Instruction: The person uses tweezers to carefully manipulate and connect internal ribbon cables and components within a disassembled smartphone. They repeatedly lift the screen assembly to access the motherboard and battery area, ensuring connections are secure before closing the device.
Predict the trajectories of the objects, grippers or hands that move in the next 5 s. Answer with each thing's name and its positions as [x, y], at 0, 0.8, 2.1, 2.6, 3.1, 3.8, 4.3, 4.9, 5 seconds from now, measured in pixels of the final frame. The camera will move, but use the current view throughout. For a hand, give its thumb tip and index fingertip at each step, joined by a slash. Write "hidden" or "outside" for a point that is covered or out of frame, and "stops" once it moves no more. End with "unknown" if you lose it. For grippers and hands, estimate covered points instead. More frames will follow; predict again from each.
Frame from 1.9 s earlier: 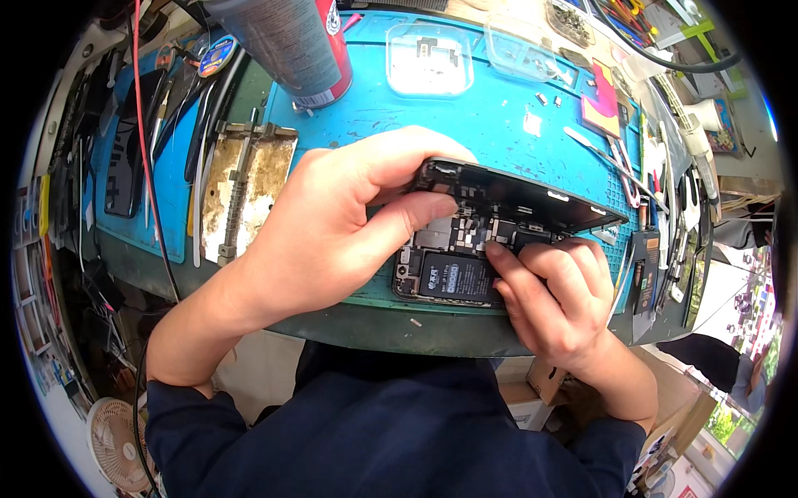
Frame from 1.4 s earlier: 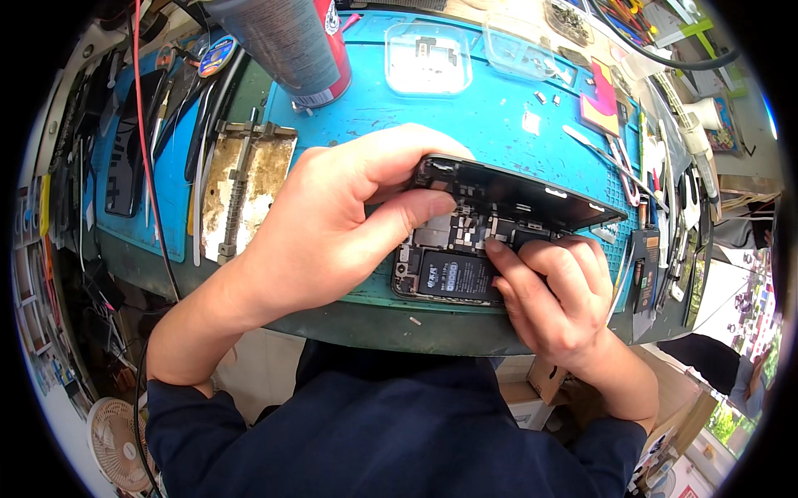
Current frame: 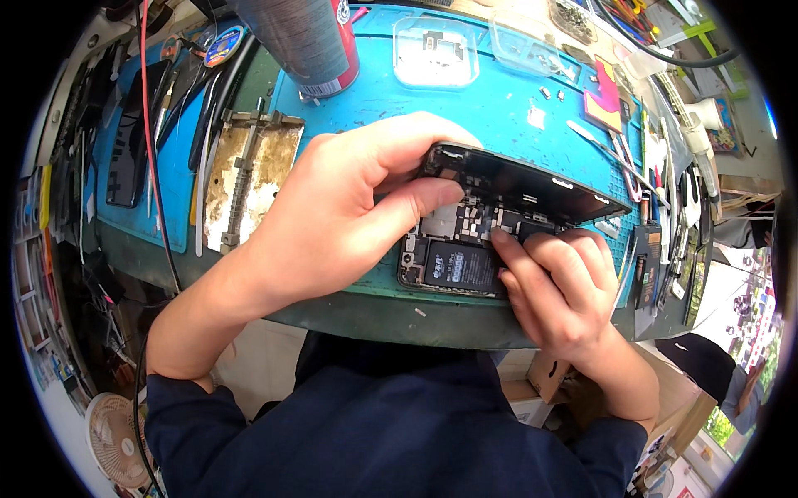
left hand: [437, 196]/[467, 156] [449, 185]/[482, 146] [452, 186]/[484, 148] [450, 187]/[482, 150] [448, 190]/[480, 153] [448, 193]/[483, 162] [444, 198]/[480, 167] stops
right hand: [512, 273]/[508, 235] [476, 298]/[491, 227] [479, 297]/[494, 227] [478, 297]/[490, 227] [473, 292]/[494, 230] stops

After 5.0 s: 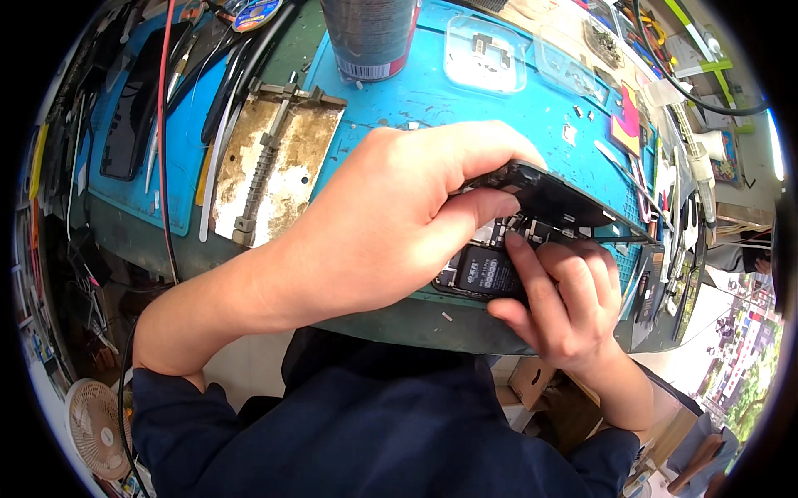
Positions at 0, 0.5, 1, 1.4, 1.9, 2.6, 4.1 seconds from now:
black smartphone screen assembly: [561, 202] [560, 203] [559, 203] [551, 202] [539, 208] [530, 219] [532, 235]
left hand: [487, 206]/[524, 175] [487, 205]/[522, 179] [489, 203]/[523, 177] [475, 205]/[513, 178] [463, 228]/[496, 156] [457, 296]/[468, 279] [443, 292]/[447, 290]
right hand: [491, 300]/[520, 239] [494, 290]/[523, 242] [493, 288]/[523, 242] [610, 241]/[658, 194] [582, 235]/[590, 216] [575, 243]/[587, 222] [581, 252]/[589, 231]

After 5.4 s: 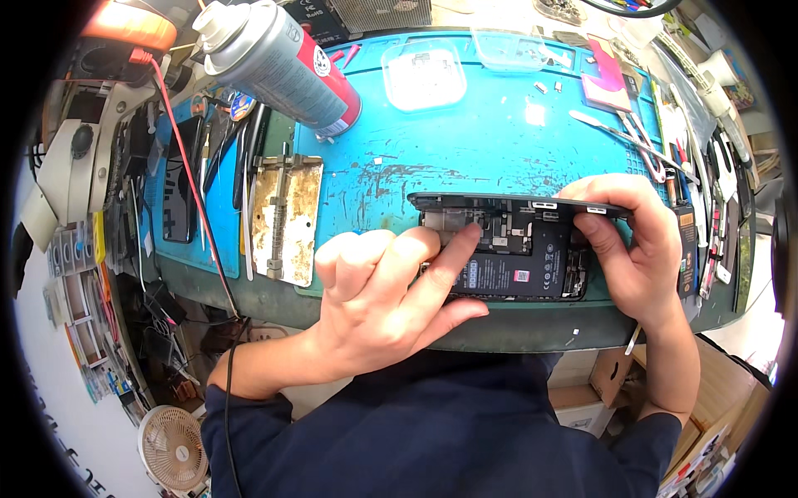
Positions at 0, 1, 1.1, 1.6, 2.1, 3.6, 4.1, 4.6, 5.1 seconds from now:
black smartphone screen assembly: [517, 205] [516, 207] [517, 207] [517, 208] [515, 208] [517, 197] [529, 181] [530, 181] [538, 180]
left hand: [472, 311]/[460, 233] [470, 307]/[465, 234] [470, 307]/[466, 234] [469, 304]/[467, 234] [470, 305]/[466, 233] [445, 243]/[421, 145] [441, 190]/[496, 141] stops
right hand: [576, 216]/[577, 195] [577, 216]/[580, 200] [577, 216]/[580, 200] [577, 216]/[579, 199] [577, 215]/[579, 199] [578, 214]/[576, 189] [574, 276]/[566, 242] [559, 274]/[542, 236] [671, 285]/[663, 253]

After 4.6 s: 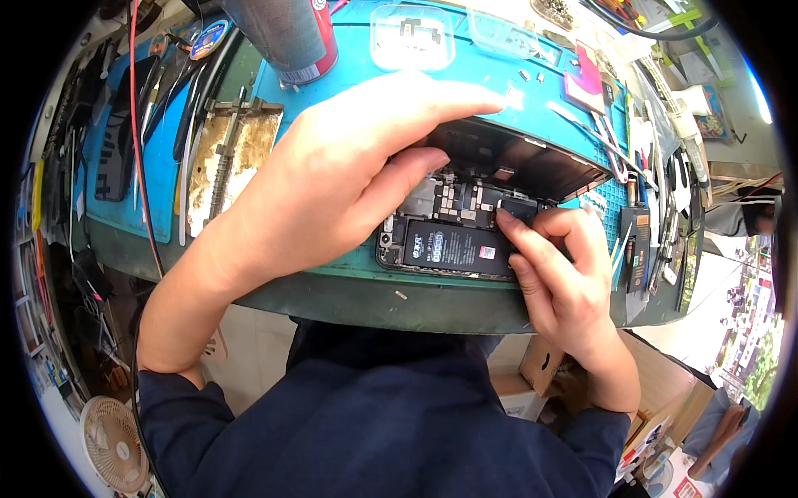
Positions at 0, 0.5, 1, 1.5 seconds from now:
metal tweezers with yellow band: [616, 266] [616, 266] [645, 300] [654, 275]
left hand: [413, 151]/[492, 103] [411, 149]/[489, 105] [466, 274]/[469, 201] [452, 294]/[459, 215]
right hand: [517, 258]/[507, 216] [623, 278]/[618, 247] [622, 274]/[628, 261] [627, 265]/[631, 249]

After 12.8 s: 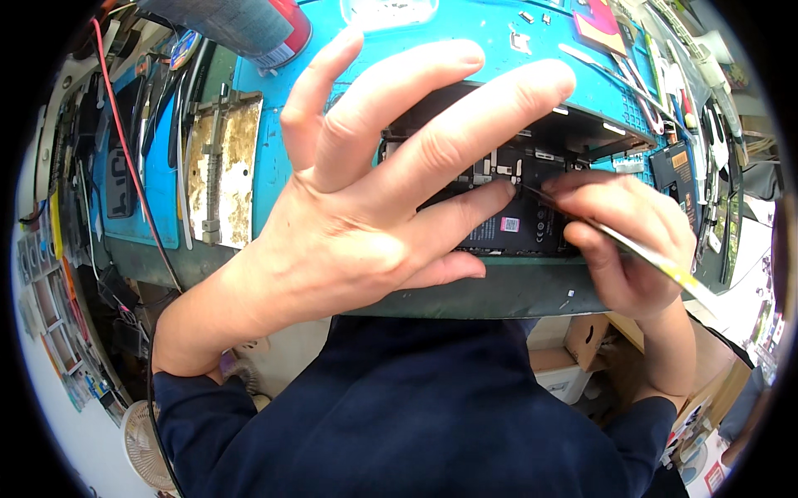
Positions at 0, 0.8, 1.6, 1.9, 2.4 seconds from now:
metal tweezers with yellow band: [623, 243] [592, 289] [578, 297] [575, 297] [607, 287]
right hand: [557, 226]/[563, 192] [540, 247]/[555, 217] [539, 252]/[550, 224] [540, 251]/[552, 226] [550, 241]/[562, 210]

